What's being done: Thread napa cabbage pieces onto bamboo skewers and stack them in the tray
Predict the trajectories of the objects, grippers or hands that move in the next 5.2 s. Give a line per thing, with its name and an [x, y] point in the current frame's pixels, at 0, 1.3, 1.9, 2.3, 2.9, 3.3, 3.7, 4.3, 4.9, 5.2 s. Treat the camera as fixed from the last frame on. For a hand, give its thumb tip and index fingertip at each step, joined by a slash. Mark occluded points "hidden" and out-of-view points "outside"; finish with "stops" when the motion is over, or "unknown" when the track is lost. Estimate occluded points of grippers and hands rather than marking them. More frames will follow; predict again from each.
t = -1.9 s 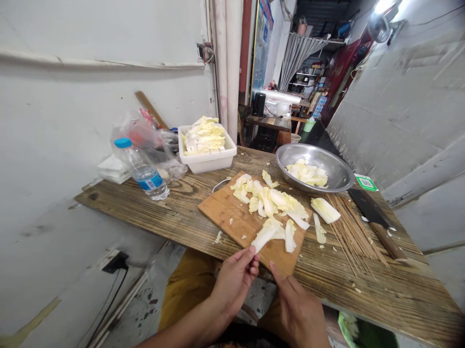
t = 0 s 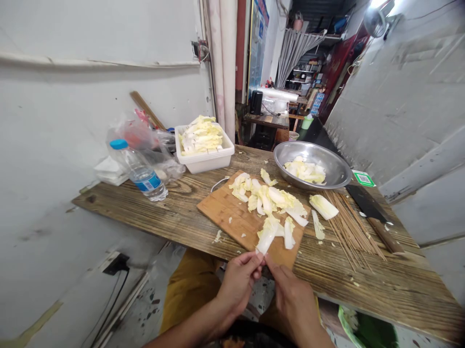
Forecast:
bamboo skewer: hidden hidden hidden [271, 267] [272, 268] [311, 256] [355, 242] [361, 251] [305, 256] [300, 255]
broad napa cabbage leaf: [267, 235] [268, 235] [269, 234] [274, 239] [269, 234] [289, 238] [337, 238] [338, 241] [292, 265] [292, 262]
short white napa cabbage piece: [289, 233] [289, 233] [289, 233] [289, 233] [289, 233] hidden hidden hidden [276, 231] [268, 237]
left hand: [265, 255]/[266, 259] [264, 255]/[267, 265] [263, 251]/[264, 266] [266, 255]/[269, 273] [267, 255]/[268, 273] [279, 261]/[288, 260] [292, 246]/[303, 243] [298, 223]/[308, 217] [289, 237]/[284, 224] [279, 231]/[283, 232]
right hand: [281, 277]/[264, 257] [285, 285]/[266, 262] [282, 285]/[265, 265] [280, 278]/[266, 266] [286, 280]/[271, 273] [303, 272]/[292, 259] [359, 272]/[352, 254] [365, 275]/[352, 259] [325, 284]/[310, 264] [321, 281]/[305, 264]

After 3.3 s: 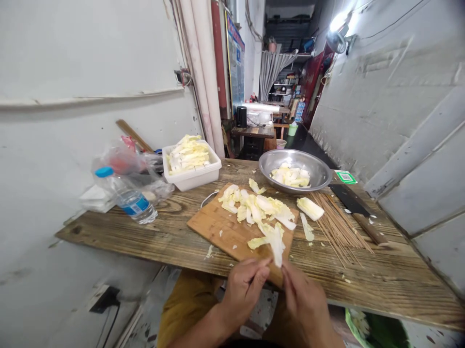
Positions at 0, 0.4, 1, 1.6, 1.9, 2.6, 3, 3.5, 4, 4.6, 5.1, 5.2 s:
bamboo skewer: [297, 257] [333, 238] [340, 245] [290, 257] [286, 258] [287, 260] [287, 261] [290, 263] [292, 265] [296, 267] hidden hidden
broad napa cabbage leaf: [275, 243] [318, 236] [320, 239] [278, 269] [279, 265] [277, 273] [277, 275] [277, 278] [276, 279] [273, 272] [277, 257] [279, 256]
short white napa cabbage piece: hidden hidden hidden [261, 238] [254, 244] [260, 250] [260, 249] [264, 253] [265, 256] [274, 256] [271, 260] [271, 261]
left hand: [266, 267]/[275, 264] [281, 250]/[291, 246] [284, 227]/[293, 219] [273, 241]/[271, 230] [263, 237]/[268, 237] [269, 244]/[271, 250] [269, 244]/[272, 250] [276, 249]/[279, 250] [279, 252]/[279, 259] [281, 257]/[283, 265] [266, 264]/[272, 239] [264, 259]/[274, 250]
right hand: [289, 274]/[279, 263] [339, 265]/[334, 250] [344, 268]/[335, 254] [310, 282]/[296, 265] [306, 280]/[292, 266] [304, 280]/[288, 273] [305, 282]/[288, 271] [305, 283]/[288, 268] [305, 280]/[287, 274] [294, 271]/[279, 267] [305, 279]/[291, 261] [303, 279]/[289, 262]

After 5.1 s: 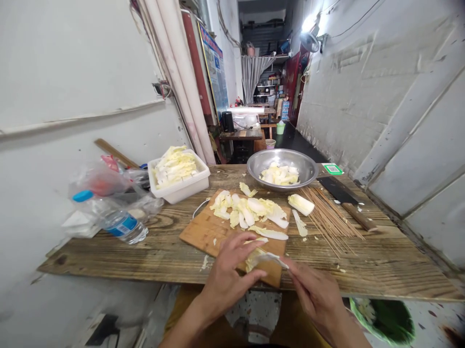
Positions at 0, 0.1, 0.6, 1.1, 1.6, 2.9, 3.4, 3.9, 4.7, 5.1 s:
bamboo skewer: hidden hidden hidden hidden hidden hidden [299, 247] [329, 250] [279, 261] [279, 260]
broad napa cabbage leaf: [267, 259] [269, 258] [274, 270] [273, 280] [268, 282] [261, 255] [286, 244] [314, 255] [283, 279] [283, 279]
short white napa cabbage piece: [264, 263] [264, 264] [262, 269] [267, 269] [268, 261] [254, 253] [285, 238] [315, 246] [278, 268] [278, 268]
long narrow napa cabbage strip: [270, 233] [270, 233] [270, 233] [270, 233] [270, 233] [270, 233] [270, 233] [285, 236] [262, 270] [263, 270]
left hand: [258, 267]/[261, 242] [255, 262]/[264, 252] [260, 271]/[267, 271] [261, 280]/[268, 277] [269, 264]/[277, 260] [254, 261]/[254, 266] [263, 256]/[267, 256] [284, 236]/[284, 239] [265, 253]/[268, 253] [265, 255]/[266, 256]
right hand: [296, 277]/[281, 261] [294, 277]/[279, 262] [287, 282]/[274, 264] [275, 282]/[280, 292] [275, 265]/[272, 271] [276, 284]/[261, 268] [317, 270]/[306, 253] [349, 277]/[340, 264] [313, 288]/[297, 273] [314, 289]/[296, 273]

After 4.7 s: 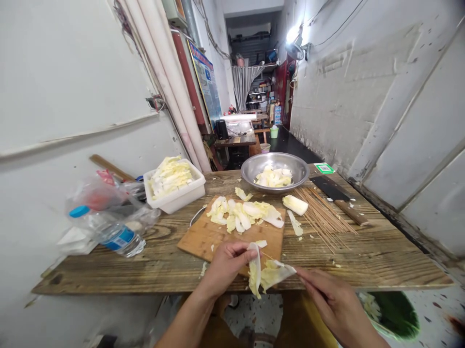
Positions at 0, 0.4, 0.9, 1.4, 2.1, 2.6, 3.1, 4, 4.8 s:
bamboo skewer: [272, 259] [272, 258] [275, 261] [266, 267] [259, 274] [259, 271] [258, 268] hidden [302, 286]
broad napa cabbage leaf: [277, 276] [277, 276] [280, 279] [283, 275] [276, 274] [278, 274] [276, 271] [272, 266] [275, 247]
short white napa cabbage piece: [272, 266] [272, 266] [276, 268] [275, 266] [268, 268] [270, 267] [268, 264] [265, 261] [275, 240]
long narrow napa cabbage strip: [255, 268] [256, 268] [258, 269] [258, 250] [256, 253] [257, 251] [257, 249] [256, 252] [273, 234]
left hand: [259, 252]/[262, 253] [258, 255]/[261, 256] [262, 256]/[265, 254] [251, 265]/[258, 254] [242, 275]/[250, 262] [245, 274]/[254, 262] [248, 277]/[256, 261] [250, 271]/[260, 263] [241, 258]/[247, 246]
right hand: [306, 282]/[290, 269] [306, 283]/[289, 269] [311, 286]/[294, 273] [305, 298]/[288, 278] [294, 298]/[278, 281] [296, 297]/[279, 280] [293, 291]/[277, 278] [289, 285]/[275, 272] [294, 263]/[287, 257]

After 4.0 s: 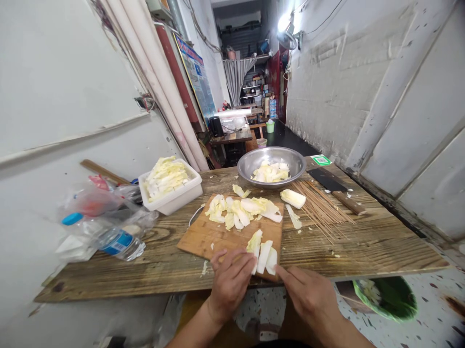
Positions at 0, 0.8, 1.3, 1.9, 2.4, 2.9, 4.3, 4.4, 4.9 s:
bamboo skewer: hidden [303, 279] [319, 244] [318, 253] [312, 255] [300, 277] [293, 279] [297, 275] [273, 280]
broad napa cabbage leaf: [272, 261] [274, 242] [304, 230] [299, 239] [291, 242] [272, 282] [268, 279] [273, 269] [269, 263]
short white napa cabbage piece: [264, 256] [274, 235] hidden hidden hidden [269, 268] [265, 268] [271, 261] [262, 259]
long narrow napa cabbage strip: [254, 248] [271, 229] [297, 218] [296, 222] [288, 230] [261, 266] [256, 266] [260, 255] [252, 255]
small yellow napa cabbage strip: [258, 240] [258, 240] [258, 240] [258, 240] [259, 237] [254, 253] [238, 246] [237, 243] [241, 248]
left hand: [250, 267]/[259, 259] [241, 255]/[246, 243] [245, 241]/[246, 234] [246, 199]/[245, 200] [259, 239]/[256, 242] [251, 251]/[257, 247] [238, 248]/[245, 240] [237, 243]/[242, 236] [239, 256]/[240, 248]
right hand: [289, 278]/[275, 267] [293, 256]/[287, 251] [322, 259]/[317, 250] [321, 264]/[315, 257] [316, 265]/[308, 259] [312, 288]/[298, 277] [308, 295]/[293, 278] [313, 291]/[298, 272] [286, 291]/[273, 280]

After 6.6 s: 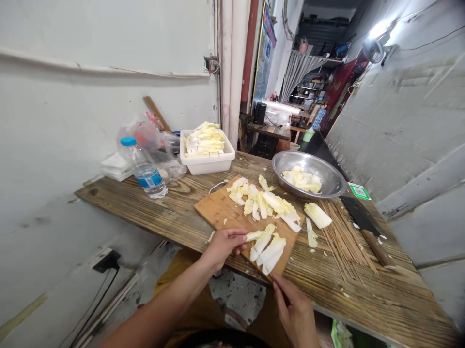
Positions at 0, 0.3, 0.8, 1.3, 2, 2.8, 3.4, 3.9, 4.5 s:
bamboo skewer: [270, 276] [268, 276] [280, 274] [282, 274] [267, 278] [270, 280] [270, 280] [270, 279] [269, 274]
broad napa cabbage leaf: [274, 257] [273, 256] [281, 256] [284, 257] [271, 258] [274, 260] [274, 259] [274, 259] [272, 255]
short white napa cabbage piece: [267, 251] [266, 250] [275, 251] [277, 251] [264, 254] [267, 257] [267, 255] [267, 255] [265, 251]
long narrow napa cabbage strip: [262, 243] [261, 242] [268, 241] [271, 241] [259, 245] [262, 245] [262, 245] [262, 245] [260, 242]
small yellow napa cabbage strip: [254, 236] [254, 237] [246, 216] [252, 219] stops
wide pale napa cabbage piece: [273, 202] [273, 202] [273, 202] [274, 203] [247, 240] [255, 238] stops
left hand: [250, 237]/[247, 234] [251, 239]/[248, 237] [240, 203]/[241, 203] [271, 199]/[275, 202] [239, 246]/[239, 241] [248, 247]/[246, 240] [247, 244]/[247, 247] [248, 245]/[247, 248] [251, 245]/[248, 249]
right hand: [277, 287]/[270, 276] [275, 286]/[268, 274] [286, 287]/[279, 274] [289, 288]/[283, 274] [276, 293]/[267, 277] [277, 295]/[269, 279] [278, 296]/[271, 279] [277, 294]/[270, 276] [280, 290]/[269, 274]

